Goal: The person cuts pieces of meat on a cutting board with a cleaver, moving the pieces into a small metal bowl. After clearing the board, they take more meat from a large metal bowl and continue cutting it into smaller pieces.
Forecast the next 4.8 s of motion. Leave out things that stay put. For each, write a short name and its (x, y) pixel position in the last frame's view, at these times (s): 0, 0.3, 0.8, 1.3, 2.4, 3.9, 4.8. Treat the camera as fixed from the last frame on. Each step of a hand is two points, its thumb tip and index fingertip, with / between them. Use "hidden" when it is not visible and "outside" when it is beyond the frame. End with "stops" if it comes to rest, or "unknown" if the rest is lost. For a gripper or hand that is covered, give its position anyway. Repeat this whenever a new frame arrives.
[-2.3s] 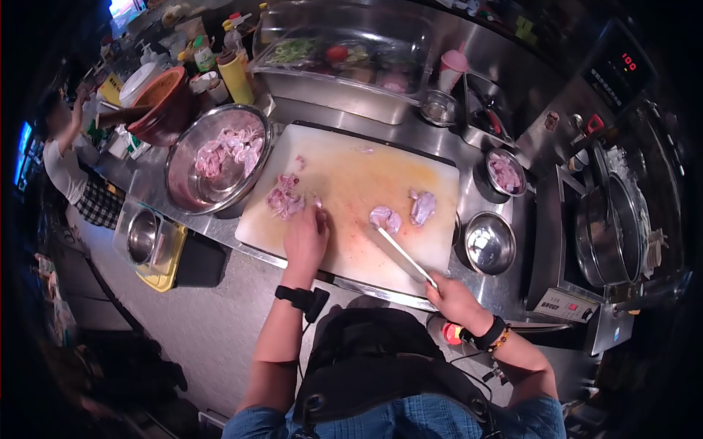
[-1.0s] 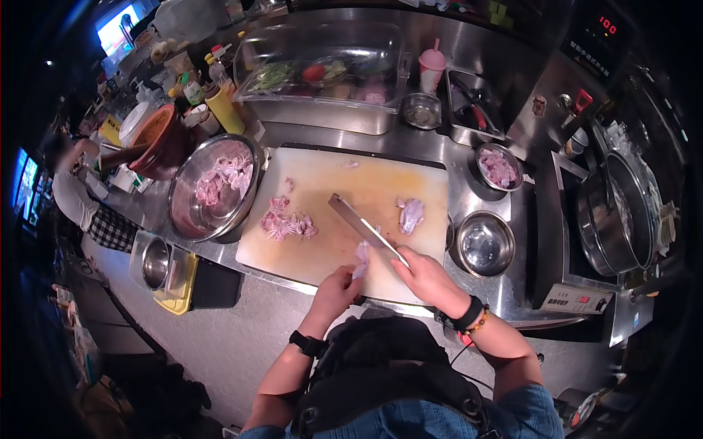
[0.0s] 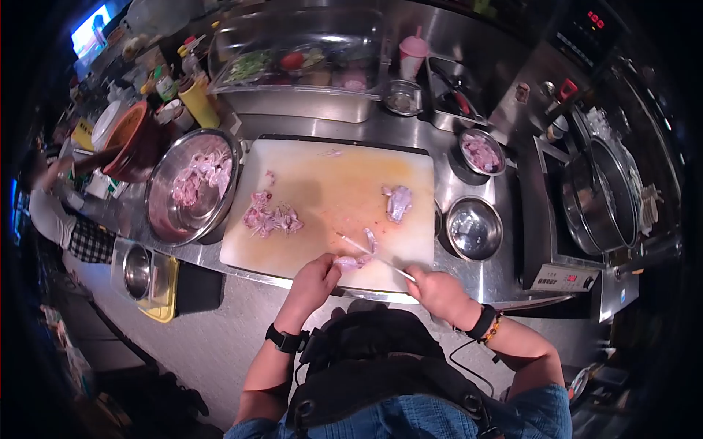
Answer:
steel cleaver: (370, 254) (364, 244) (396, 205) (365, 181) (354, 225) (433, 251) (513, 244)
small raw meat piece: (349, 263) (331, 279) (365, 248) (364, 253) (360, 249) (382, 221) (473, 232)
large raw meat piece: (398, 202) (398, 202) (398, 202) (398, 202) (398, 202) (398, 202) (395, 188)
left hand: (339, 267)/(338, 264) (322, 279)/(319, 275) (356, 263)/(351, 255) (358, 276)/(351, 272) (352, 267)/(348, 263) (389, 239)/(384, 207) (416, 200)/(412, 191)
right hand: (408, 281)/(412, 272) (400, 273)/(402, 264) (425, 253)/(427, 250) (402, 244)/(402, 235) (388, 262)/(389, 249) (445, 286)/(447, 296) (508, 287)/(503, 288)

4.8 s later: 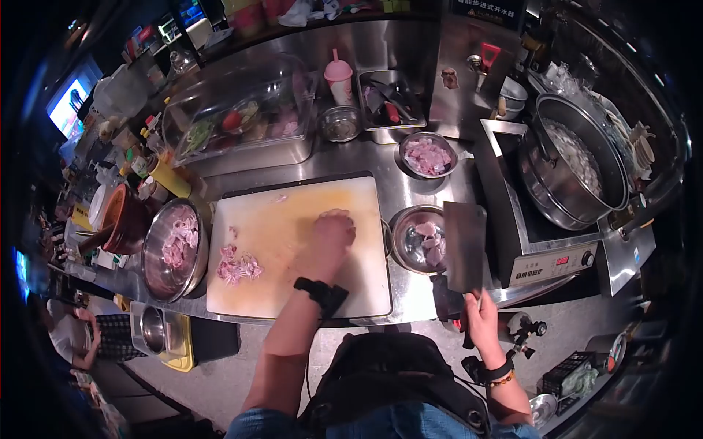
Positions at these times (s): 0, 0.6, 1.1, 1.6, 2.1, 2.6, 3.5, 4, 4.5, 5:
steel cleaver: (465, 248) (389, 255) (324, 259) (286, 227) (312, 256) (325, 275) (364, 254) (332, 249) (302, 237) (331, 238)
large raw meat piece: (335, 218) (305, 234) (330, 256) (330, 256) (336, 258) (330, 255) (319, 255) (309, 248) stops
left hand: (354, 227)/(349, 218) (293, 227)/(292, 215) (306, 285)/(302, 279) (297, 298)/(293, 294) (331, 276)/(319, 266) (284, 281)/(283, 275) (299, 256)/(305, 255) (293, 261)/(295, 265) (295, 260)/(292, 261) (303, 254)/(302, 250)
right hand: (467, 295)/(463, 297) (412, 295)/(412, 299) (360, 289)/(366, 285) (326, 273)/(328, 262) (343, 286)/(352, 278) (359, 299)/(363, 288) (390, 300)/(393, 302) (364, 276)/(372, 276) (342, 264)/(348, 257) (360, 271)/(367, 268)

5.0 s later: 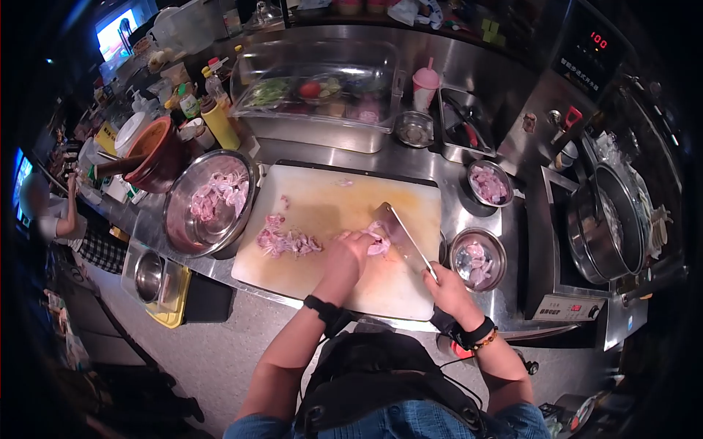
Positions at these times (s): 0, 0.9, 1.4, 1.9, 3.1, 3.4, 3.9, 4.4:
steel cleaver: (402, 236) (409, 242) (408, 244) (407, 243) (397, 255) (397, 252) (390, 253) (391, 253)
large raw meat piece: (377, 239) (386, 236) (384, 239) (387, 243) (383, 251) (375, 256) (375, 256) (368, 255)
left hand: (371, 245)/(370, 240) (388, 247)/(386, 245) (386, 252)/(384, 250) (387, 251)/(382, 249) (385, 261)/(385, 256) (382, 263)/(381, 262) (366, 261)/(367, 259) (296, 229)/(297, 227)
right hand: (424, 274)/(427, 273) (428, 278)/(426, 275) (429, 275)/(429, 279) (431, 276)/(430, 280) (420, 286)/(420, 288) (417, 290)/(420, 281) (415, 289)/(419, 282) (415, 289)/(419, 287)

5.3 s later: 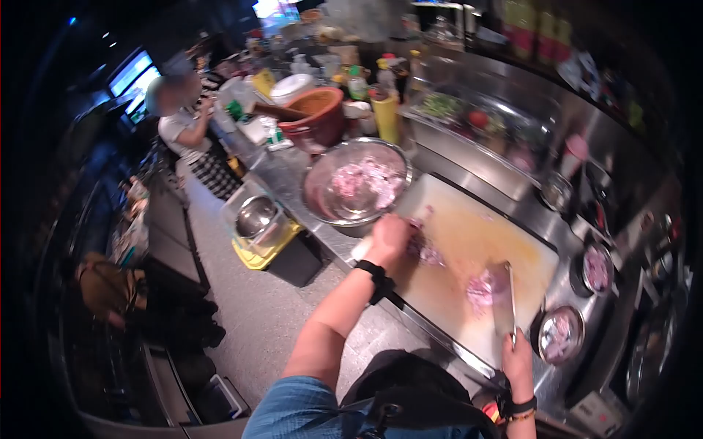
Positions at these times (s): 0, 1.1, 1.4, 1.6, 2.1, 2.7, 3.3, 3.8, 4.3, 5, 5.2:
left hand: (414, 230)/(401, 233) (481, 281)/(484, 278) (485, 296)/(485, 293) (488, 299)/(488, 296) (489, 302)/(486, 300) (491, 297)/(491, 293) (493, 297)/(491, 295) (489, 299)/(488, 296) stops
right hand: (508, 337)/(509, 335) (510, 337)/(509, 339) (511, 343)/(511, 343) (511, 345)/(510, 346) (511, 346)/(511, 342) (511, 348)/(512, 347) (513, 346)/(511, 346) (508, 346)/(509, 347) (505, 345)/(506, 342) (498, 348)/(501, 347) (497, 349)/(502, 350)

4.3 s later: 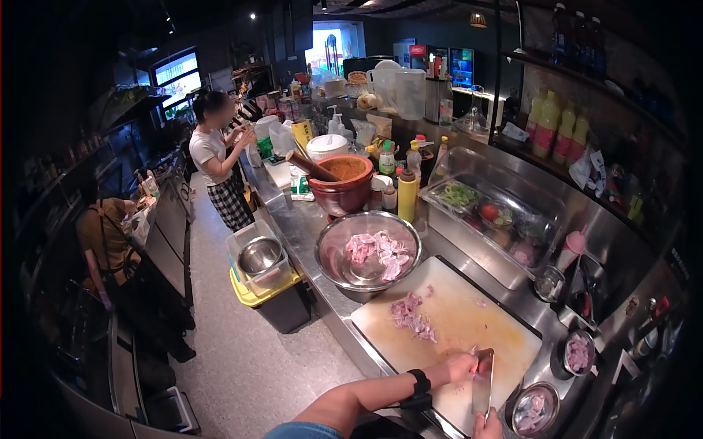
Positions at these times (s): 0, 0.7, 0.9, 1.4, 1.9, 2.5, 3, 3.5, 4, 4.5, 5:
left hand: (470, 375)/(468, 372) (469, 376)/(467, 373) (469, 375)/(468, 373) (471, 364)/(471, 360) (399, 312)/(396, 311) (401, 303)/(401, 305) unknown

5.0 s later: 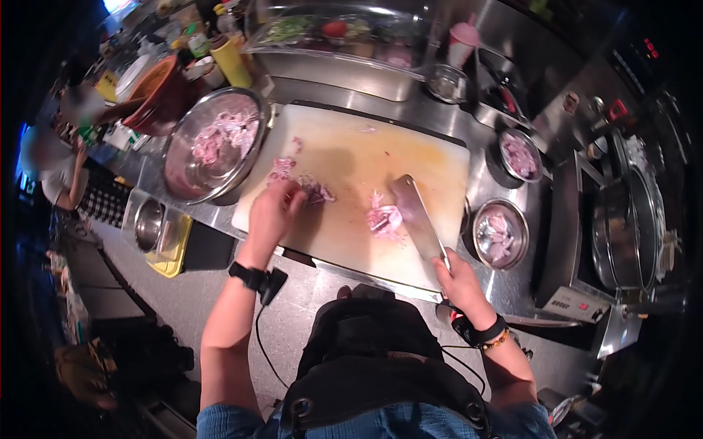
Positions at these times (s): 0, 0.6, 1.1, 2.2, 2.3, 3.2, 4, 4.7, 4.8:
steel cleaver: (416, 216) (404, 193) (410, 181) (415, 189) (404, 161) (390, 203) (425, 196) (381, 172) (377, 200)
large raw meat piece: (384, 217) (387, 219) (391, 219) (392, 218) (391, 219) (392, 231) (385, 218) stops
left hand: (303, 196)/(298, 190) (376, 224)/(376, 214) (376, 225)/(373, 218) (369, 231)/(367, 225) (370, 231)/(369, 224) (381, 246)/(383, 234) (381, 245)/(380, 237) (379, 251)/(376, 246) (377, 252)/(374, 247)
right hand: (435, 261)/(440, 257) (426, 239)/(430, 234) (434, 230)/(438, 228) (439, 240)/(444, 237) (433, 222)/(438, 216) (417, 240)/(424, 234) (447, 254)/(446, 248) (414, 230)/(418, 221) (403, 240)/(409, 231)

